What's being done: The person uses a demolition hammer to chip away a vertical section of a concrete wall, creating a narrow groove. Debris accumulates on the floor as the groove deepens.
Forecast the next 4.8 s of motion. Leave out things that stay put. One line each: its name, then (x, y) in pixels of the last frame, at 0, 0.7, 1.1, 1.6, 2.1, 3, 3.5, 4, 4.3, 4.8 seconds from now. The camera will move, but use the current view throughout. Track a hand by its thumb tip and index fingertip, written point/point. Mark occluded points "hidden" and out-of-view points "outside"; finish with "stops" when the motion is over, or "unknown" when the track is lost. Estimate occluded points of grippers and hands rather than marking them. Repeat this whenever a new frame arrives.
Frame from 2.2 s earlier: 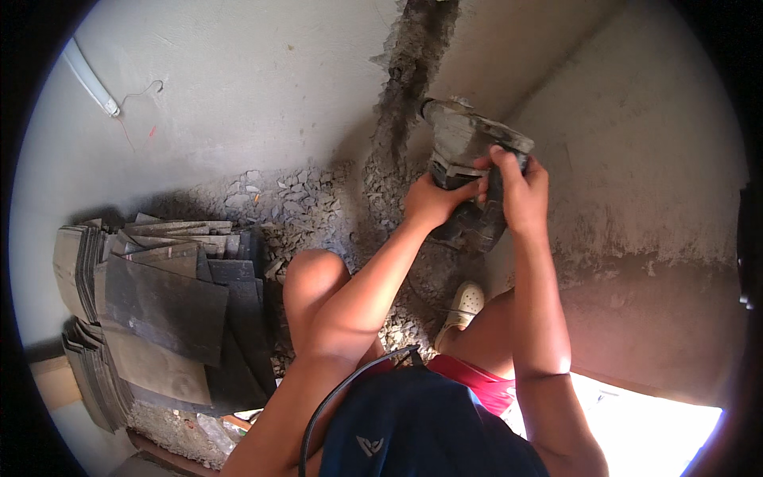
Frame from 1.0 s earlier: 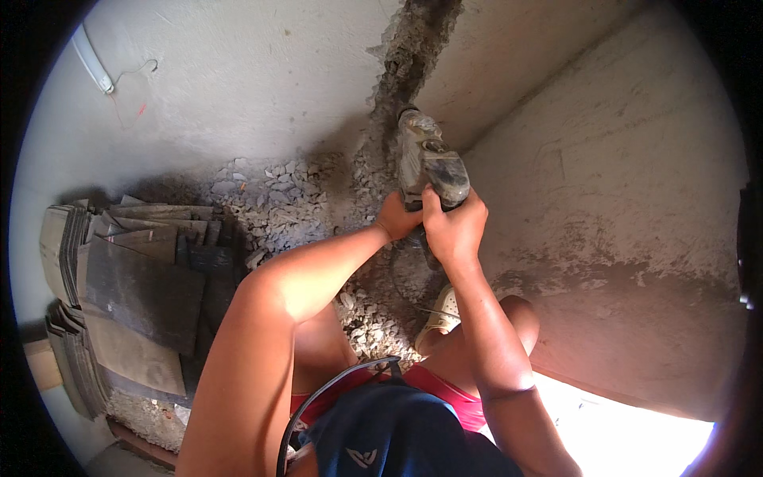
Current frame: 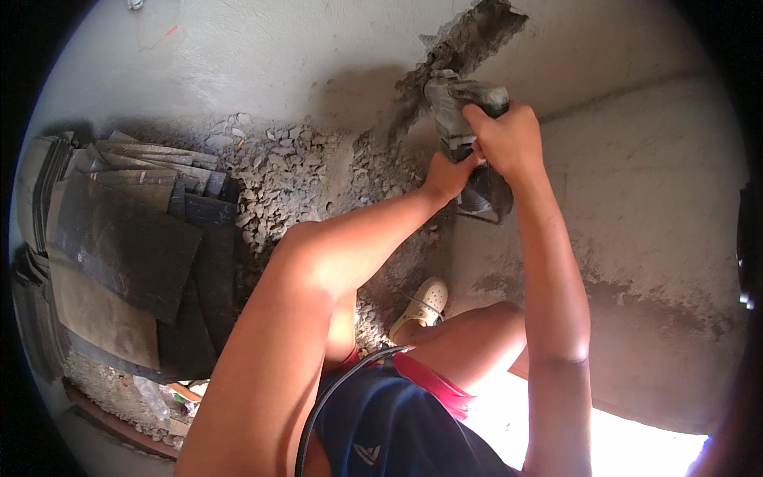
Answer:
grey demolition hammer: (460, 124) (472, 131) (490, 127) (484, 136) (472, 122) (468, 147) (457, 190) (460, 181) (458, 185) (463, 160)
left hand: (487, 157)/(469, 157) (487, 162)/(461, 158) (503, 151)/(474, 149) (492, 162)/(459, 160) (487, 144)/(468, 141) (473, 169)/(455, 161) (449, 218)/(417, 189) (459, 210)/(424, 184) (454, 210)/(417, 187) (465, 184)/(448, 179)
right hand: (474, 111)/(484, 135) (498, 110)/(494, 130) (515, 100)/(510, 116) (511, 116)/(505, 128) (492, 95)/(491, 113) (502, 128)/(495, 137) (484, 201)/(478, 203) (490, 188)/(485, 192) (489, 190)/(483, 195) (497, 150)/(492, 163)

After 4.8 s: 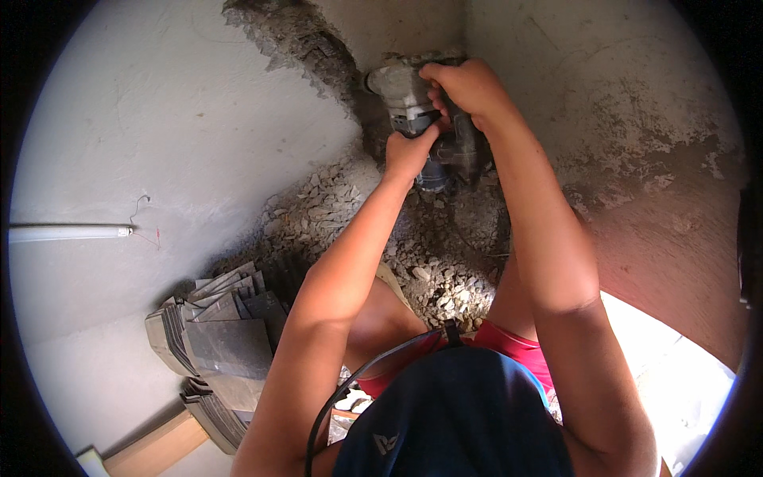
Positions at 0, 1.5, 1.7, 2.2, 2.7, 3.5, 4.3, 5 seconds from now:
grey demolition hammer: (415, 107) (436, 141) (433, 140) (410, 145) (397, 134) (372, 129) (404, 124) (418, 105)
left hand: (444, 123)/(435, 127) (444, 173)/(408, 162) (441, 171)/(405, 161) (420, 175)/(402, 166) (414, 167)/(400, 160) (387, 171)/(376, 158) (423, 154)/(414, 149) (447, 127)/(435, 128)
right hand: (424, 73)/(436, 87) (475, 125)/(471, 135) (471, 125)/(464, 134) (442, 131)/(438, 148) (421, 122)/(418, 146) (365, 146)/(389, 152) (423, 104)/(424, 118) (431, 74)/(438, 91)

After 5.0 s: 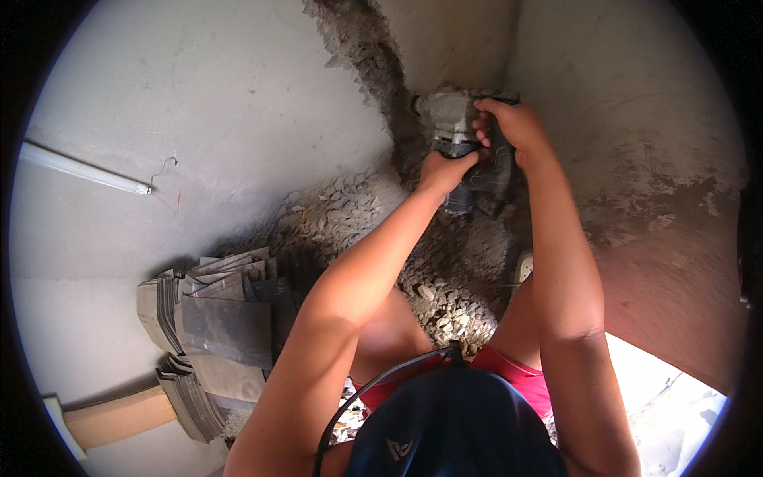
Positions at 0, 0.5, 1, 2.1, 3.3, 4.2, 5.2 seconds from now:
grey demolition hammer: (457, 129) (453, 144) (469, 128) (465, 126) (477, 141) (372, 114) (320, 141)
left hand: (479, 154)/(466, 154) (469, 179)/(459, 173) (488, 167)/(461, 159) (486, 169)/(460, 159) (489, 187)/(455, 167) (428, 170)/(431, 139) (312, 188)/(369, 171)
right hand: (476, 103)/(478, 119) (481, 128)/(474, 139) (499, 119)/(494, 122) (493, 118)/(490, 129) (515, 143)/(511, 155) (335, 177)/(362, 163) (260, 212)/(258, 198)

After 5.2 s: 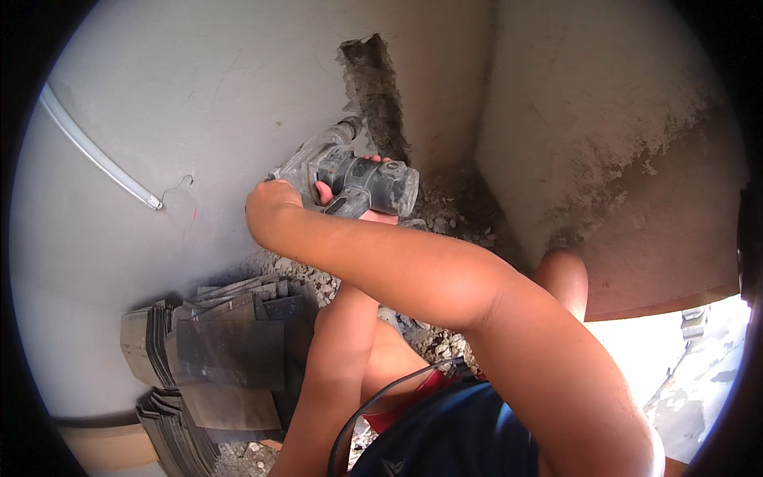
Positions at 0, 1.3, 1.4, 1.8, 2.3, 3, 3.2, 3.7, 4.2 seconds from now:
grey demolition hammer: (336, 173) (336, 175) (335, 174) (334, 173) (336, 172) (377, 159) (430, 140) (362, 170) (339, 171)
left hand: (328, 213)/(376, 199) (316, 194)/(365, 168) (315, 194)/(365, 166) (311, 191)/(361, 160) (310, 189)/(359, 153) (408, 175)/(414, 158) (460, 167)/(450, 150) (349, 185)/(399, 165) (316, 182)/(362, 147)
right hand: (279, 233)/(276, 221) (272, 230)/(270, 216) (272, 228)/(271, 214) (268, 227)/(268, 214) (271, 228)/(269, 217) (338, 207)/(345, 196) (433, 164)/(444, 153) (297, 227)/(302, 204) (275, 236)/(272, 220)

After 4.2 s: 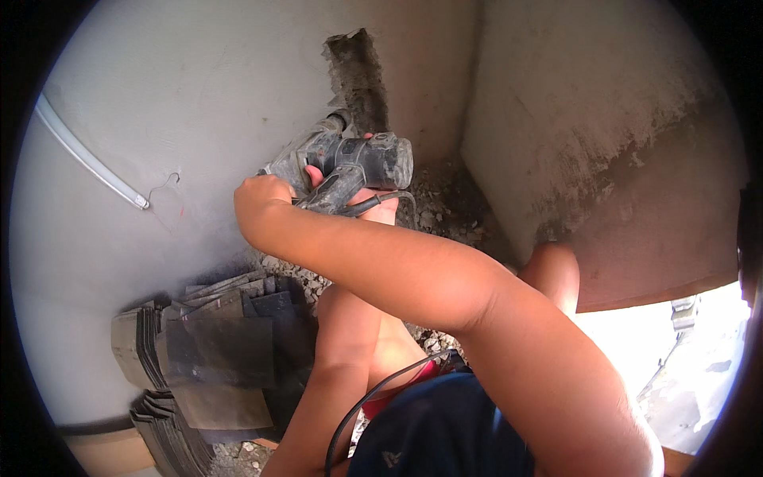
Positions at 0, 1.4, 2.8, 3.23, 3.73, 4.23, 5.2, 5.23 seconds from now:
grey demolition hammer: (331, 157) (338, 155) (466, 155) (464, 153) (455, 154) (449, 183) (446, 198) (447, 196)
left hand: (308, 168)/(355, 134) (315, 170)/(360, 133) (478, 197)/(450, 192) (478, 195)/(449, 192) (469, 195)/(437, 190) (447, 225)/(418, 209) (443, 229)/(407, 207) (445, 229)/(409, 208)
right hand: (265, 223)/(263, 207) (268, 214)/(271, 199) (503, 158)/(501, 165) (500, 158)/(498, 164) (484, 158)/(482, 163) (486, 196)/(478, 193) (482, 210)/(477, 217) (484, 210)/(479, 217)

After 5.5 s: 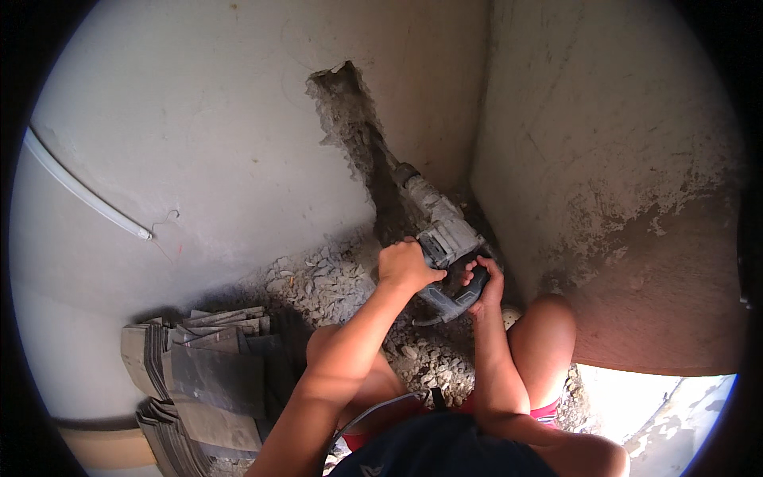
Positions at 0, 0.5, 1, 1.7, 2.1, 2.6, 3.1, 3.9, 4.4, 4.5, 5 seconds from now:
grey demolition hammer: (447, 241) (446, 238) (444, 241) (442, 247) (431, 251) (428, 251) (421, 255) (448, 228) (441, 213) (436, 207) (387, 194)
left hand: (442, 277)/(408, 249) (440, 278)/(402, 240) (435, 282)/(413, 255) (428, 282)/(405, 258) (419, 284)/(395, 257) (417, 287)/(394, 259) (410, 289)/(386, 257) (446, 269)/(410, 239) (464, 257)/(444, 226) (464, 250)/(446, 225) (433, 220)/(436, 200)
right hand: (482, 256)/(476, 262) (483, 254)/(478, 258) (480, 254)/(474, 256) (479, 268)/(473, 267) (464, 269)/(459, 273) (455, 274)/(451, 280) (446, 279)/(441, 285) (486, 246)/(478, 245) (471, 250)/(464, 240) (463, 239)/(455, 232) (375, 195)/(395, 208)

